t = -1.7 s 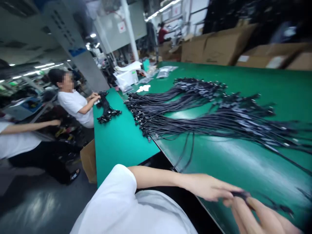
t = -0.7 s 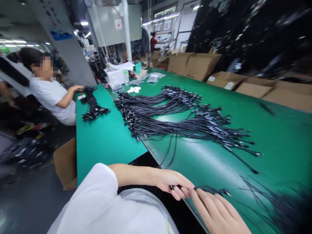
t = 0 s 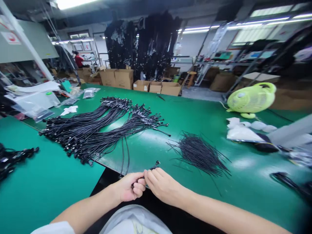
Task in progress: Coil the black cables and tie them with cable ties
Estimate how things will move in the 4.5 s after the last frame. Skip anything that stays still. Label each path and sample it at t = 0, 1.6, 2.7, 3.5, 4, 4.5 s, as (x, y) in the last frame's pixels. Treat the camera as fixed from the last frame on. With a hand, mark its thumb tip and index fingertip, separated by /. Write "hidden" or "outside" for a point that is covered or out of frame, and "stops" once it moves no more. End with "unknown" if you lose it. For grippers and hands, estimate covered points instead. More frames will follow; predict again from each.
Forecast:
black cable: (145, 175) (152, 162) (171, 168) (169, 166) (274, 194) (311, 186)
left hand: (145, 172)/(139, 178) (175, 169)/(173, 172) (162, 161)/(164, 161) (170, 160)/(170, 155) (173, 183)/(179, 175) (175, 178)/(181, 170)
right hand: (149, 182)/(147, 178) (156, 172)/(158, 174) (178, 173)/(182, 172) (166, 168)/(167, 162) (266, 190)/(271, 193) (301, 182)/outside

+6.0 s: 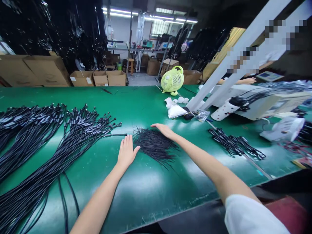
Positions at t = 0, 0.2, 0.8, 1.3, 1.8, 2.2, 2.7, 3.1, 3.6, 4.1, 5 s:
bunch of black cables: (56, 162) (56, 162) (56, 162) (56, 162) (56, 162) (47, 170) (51, 162) (57, 154) (49, 150) (46, 158) (38, 181)
left hand: (139, 146)/(132, 136) (142, 147)/(136, 136) (143, 144)/(139, 134) (148, 141)/(144, 132) (125, 170)/(126, 156) (55, 161)/(47, 154) (83, 148)/(71, 130) (85, 133)/(80, 121) (70, 119)/(66, 113) unknown
right hand: (155, 124)/(150, 125) (149, 110)/(148, 107) (138, 130)/(136, 130) (159, 165)/(161, 144) (161, 151)/(157, 141) (135, 157)/(131, 154) (83, 152)/(82, 145) (98, 129)/(94, 133) (96, 131)/(93, 134) (94, 132)/(91, 135) (71, 147)/(71, 146)

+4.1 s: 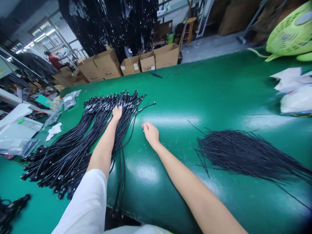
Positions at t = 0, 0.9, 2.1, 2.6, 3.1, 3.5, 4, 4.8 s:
black cable: hidden (104, 157) (128, 199) outside outside outside outside (172, 231)
bunch of black cables: (110, 142) (109, 160) stops
right hand: (145, 125)/(142, 128) (128, 144)/(127, 141) (195, 186)/(188, 171) outside outside outside outside (259, 201)/(242, 191)

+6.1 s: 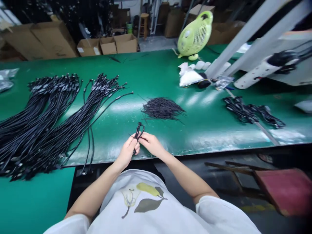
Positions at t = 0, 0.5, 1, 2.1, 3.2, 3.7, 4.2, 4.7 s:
black cable: (137, 135) (139, 136) (141, 134) (130, 139) (142, 147) (172, 133) (209, 116) (209, 116)
black cable: (100, 115) (100, 115) (100, 115) (100, 115) (100, 115) (99, 118) (108, 124) (103, 143)
left hand: (138, 139)/(140, 133) (132, 148)/(134, 146) (130, 143)/(132, 137) (119, 133)/(127, 140) (138, 148)/(141, 141) (85, 134)/(85, 134) (84, 149)/(88, 147) (104, 146)/(109, 146)
right hand: (137, 139)/(134, 141) (129, 151)/(132, 151) (129, 141)/(132, 143) (133, 140)/(134, 144) (145, 149)/(140, 140) unknown

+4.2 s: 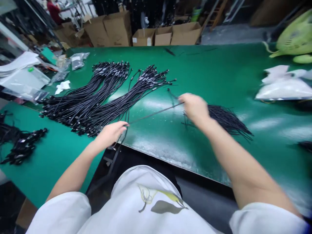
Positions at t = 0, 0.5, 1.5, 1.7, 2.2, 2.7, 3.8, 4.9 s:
black cable: (154, 114) (149, 131) (166, 131) (167, 136) (170, 151) (180, 148) (181, 136) (167, 143)
left hand: (125, 129)/(128, 128) (144, 133)/(147, 135) (153, 133)/(153, 143) (155, 136)/(154, 146) (162, 155)/(161, 163) (167, 151)/(166, 157) (164, 140)/(162, 146) (167, 147)/(162, 149)
right hand: (181, 101)/(177, 102) (163, 141)/(168, 143) (164, 127)/(163, 133) (166, 128)/(162, 133) (162, 135)/(157, 140) (176, 130)/(169, 139) (218, 113)/(218, 114) (166, 150)/(163, 151)

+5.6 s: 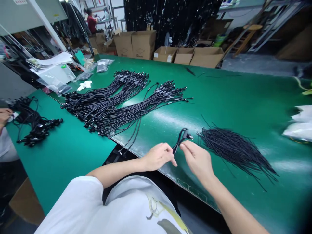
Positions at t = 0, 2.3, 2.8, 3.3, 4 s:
black cable: (179, 142) hidden outside hidden hidden
black cable: hidden (137, 129) (140, 127) (147, 98) (131, 100)
left hand: (174, 148)/(174, 157) (128, 128)/(127, 121) (137, 131)/(140, 129) (104, 122)/(101, 128) (67, 112)/(73, 108)

